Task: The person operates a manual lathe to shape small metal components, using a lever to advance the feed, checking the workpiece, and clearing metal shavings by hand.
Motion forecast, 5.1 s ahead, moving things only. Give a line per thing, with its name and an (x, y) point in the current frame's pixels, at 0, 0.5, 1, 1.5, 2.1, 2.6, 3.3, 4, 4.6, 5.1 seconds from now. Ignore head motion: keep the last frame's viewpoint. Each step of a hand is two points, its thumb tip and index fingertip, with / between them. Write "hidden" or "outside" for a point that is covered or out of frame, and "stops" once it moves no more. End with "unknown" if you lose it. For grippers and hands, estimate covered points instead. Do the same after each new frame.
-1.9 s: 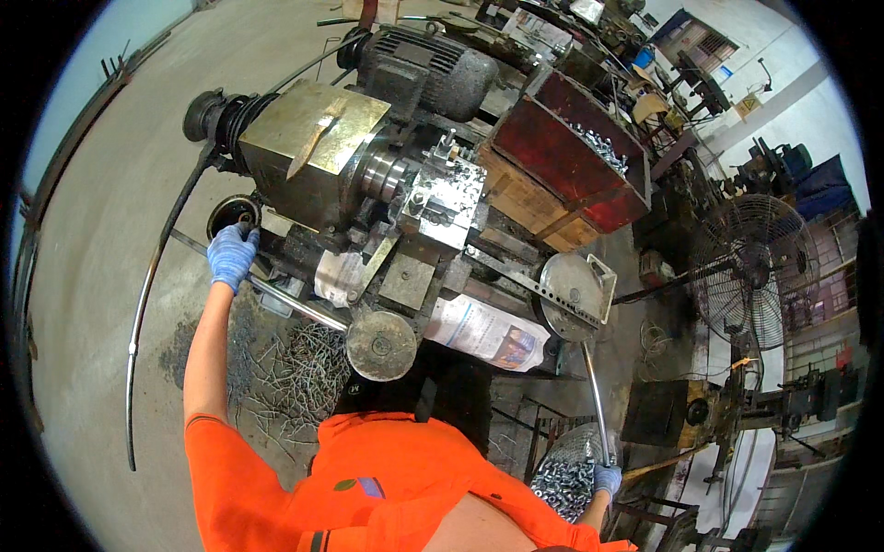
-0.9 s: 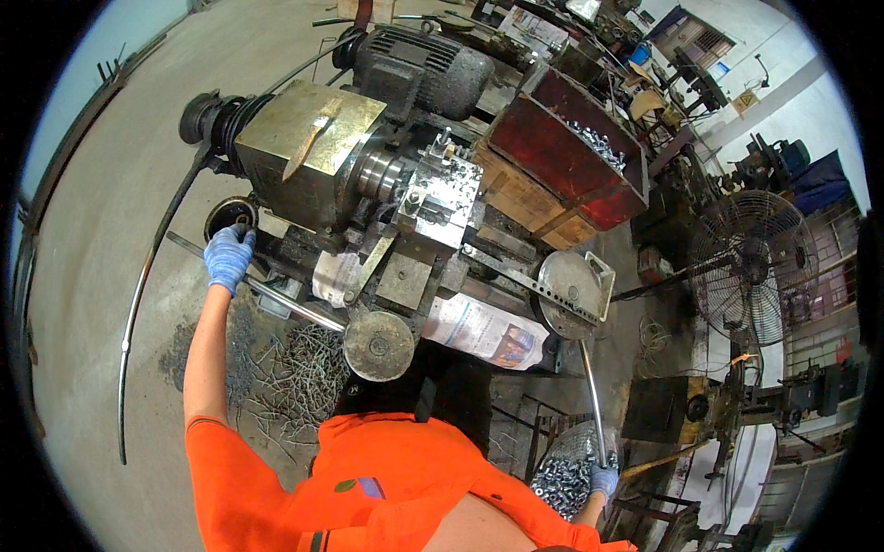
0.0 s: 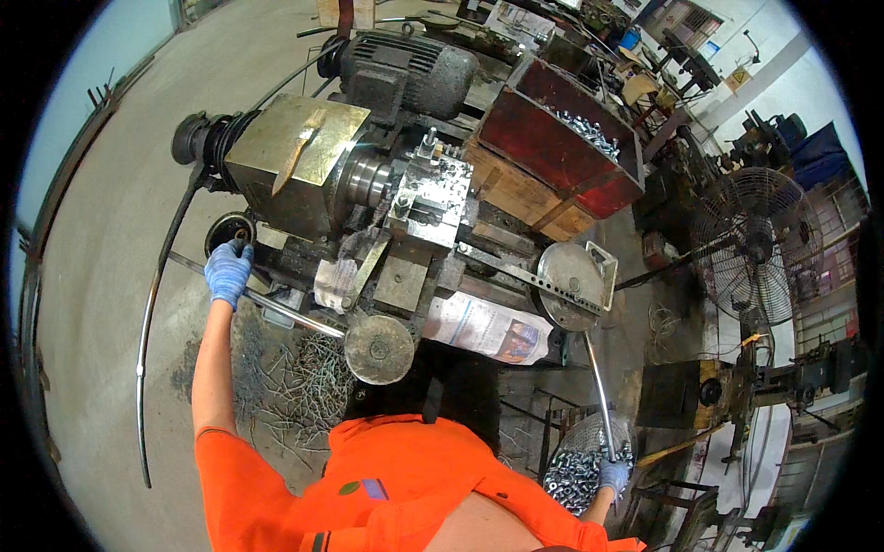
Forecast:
straight steel feed lever: (601, 395) (600, 395) (599, 396) (597, 396) (601, 396) (636, 339) (639, 332) stops
left hand: (248, 247)/(240, 244) (248, 247)/(241, 245) (248, 247)/(241, 245) (247, 247)/(240, 244) (246, 250)/(239, 248) (247, 251)/(241, 250) (265, 307)/(257, 304) (273, 314)/(266, 308) (144, 312)/(140, 312) (137, 291)/(135, 310)
right hand: (603, 459)/(615, 463) (603, 464)/(613, 465) (601, 463)/(611, 467) (596, 465)/(609, 471) (594, 428)/(611, 429) (638, 348)/(647, 351) (576, 375)/(589, 376) (569, 323)/(575, 322) (386, 178)/(408, 180) (366, 199)/(388, 194)

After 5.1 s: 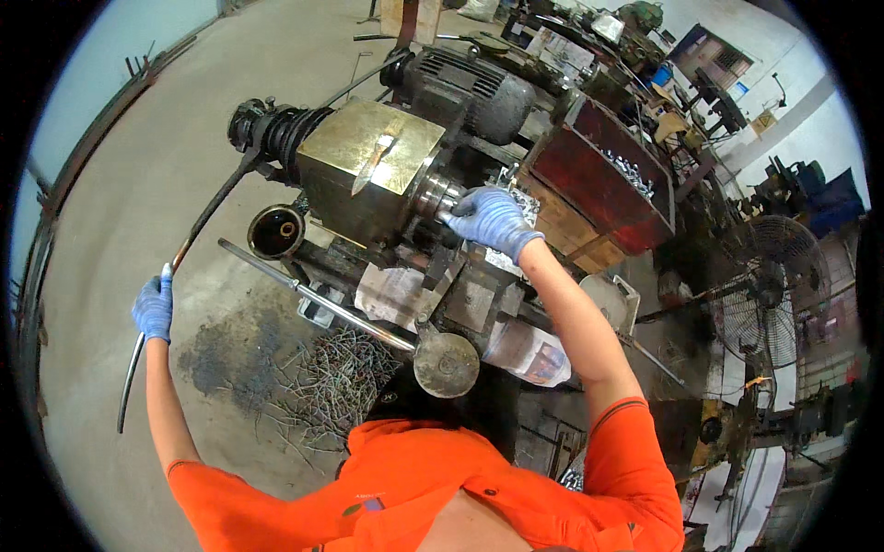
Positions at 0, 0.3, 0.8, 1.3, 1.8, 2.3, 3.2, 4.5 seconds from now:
long dark collet clamping lever: (186, 244) (235, 262) (241, 231) (222, 288) stops
wooden-handled paintbrush: (376, 157) (376, 157) (376, 157) (376, 157) (351, 154) (432, 175) (386, 150) (379, 152)
left hand: (170, 272)/(163, 291) (237, 315)/(221, 332) (231, 302)/(218, 308) (355, 192)/(338, 156) (349, 159)/(347, 145) (435, 179)/(430, 172) (385, 170)/(383, 155) (345, 268)/(333, 277)
right hand: (445, 218)/(461, 215) (432, 220)/(462, 218) (443, 219)/(469, 214) (593, 198)/(611, 179) (536, 327)/(546, 310) (536, 351)/(546, 341) (568, 361)/(575, 355) (597, 463)/(603, 471)

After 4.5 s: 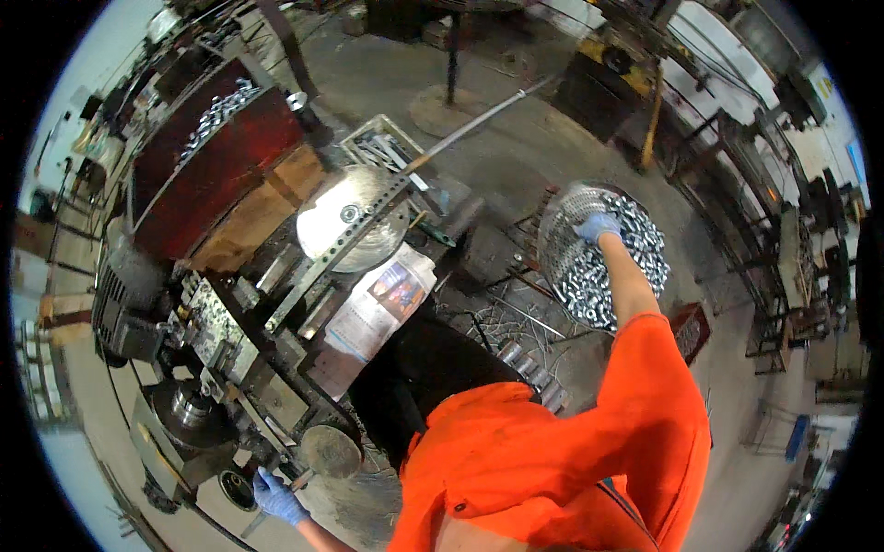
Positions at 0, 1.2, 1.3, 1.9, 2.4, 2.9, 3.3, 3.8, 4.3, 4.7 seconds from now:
long dark collet clamping lever: (218, 530) (218, 530) (218, 530) (218, 530) (218, 530) (218, 530) (218, 530) (218, 530) outside outside
small silver metal fitting: hidden (306, 387) (293, 407) (297, 402) (286, 406) (298, 420) (266, 410) (232, 397) (204, 385) (200, 390)
left hand: (260, 467)/(269, 471) (277, 402)/(293, 387) (276, 407)/(293, 381) (299, 402)/(288, 383) (279, 399)/(269, 382) (297, 418)/(287, 399) (301, 466)/(302, 455) outside outside outside
right hand: (575, 230)/(589, 222) (328, 407)/(322, 394) (316, 438)/(307, 426) (326, 438)/(329, 410) (323, 449)/(329, 419) (326, 449)/(329, 422) (329, 461)/(332, 433) (245, 433)/(233, 411) (226, 405)/(215, 375) (222, 415)/(217, 382)

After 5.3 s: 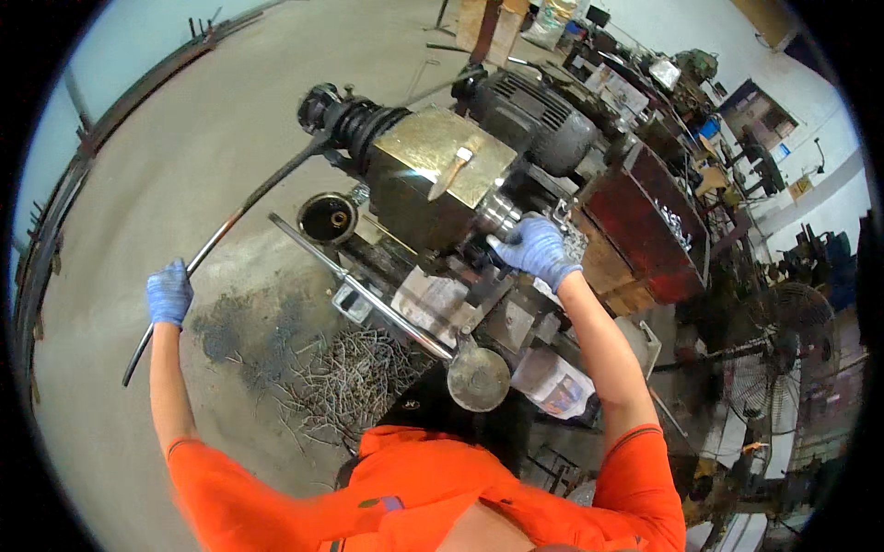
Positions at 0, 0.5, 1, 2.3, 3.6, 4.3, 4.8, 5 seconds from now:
straight steel feed lever: (666, 411) (666, 411) (666, 411) (622, 462) (614, 461) stops
long dark collet clamping lever: (214, 241) (224, 211) (244, 230) stops
lathe carriage with shiny tool block: (547, 259) (547, 259) (547, 259) (525, 252) stops
left hand: (183, 278)/(181, 274) (194, 241)/(191, 239) (332, 299)/(325, 294) (348, 234)/(338, 233) stops
right hand: (489, 250)/(513, 248) (542, 249)/(550, 246) (633, 373)/(637, 376) (618, 508)/(624, 514) (605, 522)/(613, 526) stops

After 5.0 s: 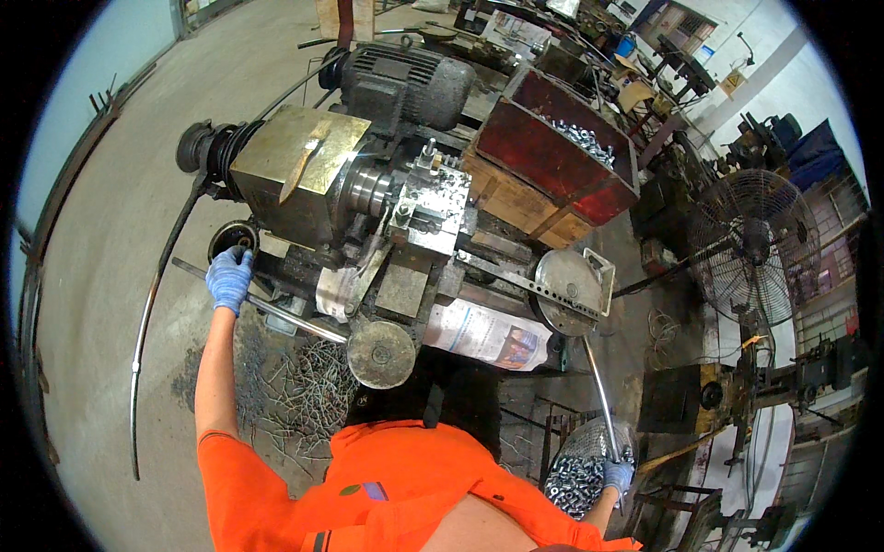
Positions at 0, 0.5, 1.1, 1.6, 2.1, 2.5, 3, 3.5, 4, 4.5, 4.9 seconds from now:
straight steel feed lever: (601, 395) (600, 396) (598, 398) (598, 399) (597, 402) (597, 399) (623, 362) (646, 311) stops
left hand: (248, 252)/(241, 252) (248, 252)/(242, 253) (248, 252)/(242, 253) (248, 252)/(241, 251) (247, 252)/(241, 251) (247, 253)/(240, 250) (247, 257)/(241, 258) (228, 260)/(233, 261) (281, 312)/(273, 314) (285, 320)/(278, 317) (229, 328)/(226, 324)
right hand: (608, 460)/(622, 464) (606, 463)/(619, 467) (602, 466)/(616, 470) (601, 465)/(612, 473) (601, 469)/(610, 474) (597, 462)/(611, 466) (628, 378)/(639, 377) (611, 317)/(634, 305) (591, 360)/(599, 359) (509, 241)/(515, 254) (408, 181)/(420, 188)

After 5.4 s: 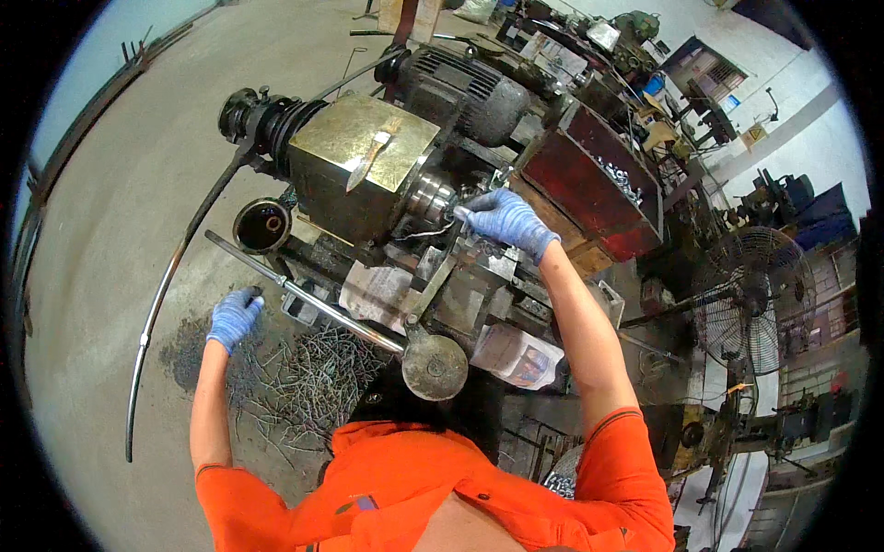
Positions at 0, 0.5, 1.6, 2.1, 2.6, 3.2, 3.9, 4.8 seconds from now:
long dark collet clamping lever: (170, 269) (170, 269) (189, 256) (219, 252) (226, 270) stops
wooden-handled paintbrush: (370, 156) (370, 156) (370, 156) (370, 156) (370, 156) (445, 213) (449, 218) (391, 146)
left hand: (259, 300)/(256, 296) (222, 283)/(223, 274) (173, 302)/(166, 316) (216, 310)/(198, 309) (361, 188)/(344, 148) (429, 233)/(429, 214) (440, 234)/(443, 218) (370, 176)/(367, 153)
right hand: (456, 214)/(461, 209) (472, 197)/(481, 199) (424, 221)/(449, 214) (436, 218)/(459, 212) (604, 211)/(623, 193) (556, 362)/(563, 354) (562, 368)/(567, 362) (574, 396)/(581, 396)

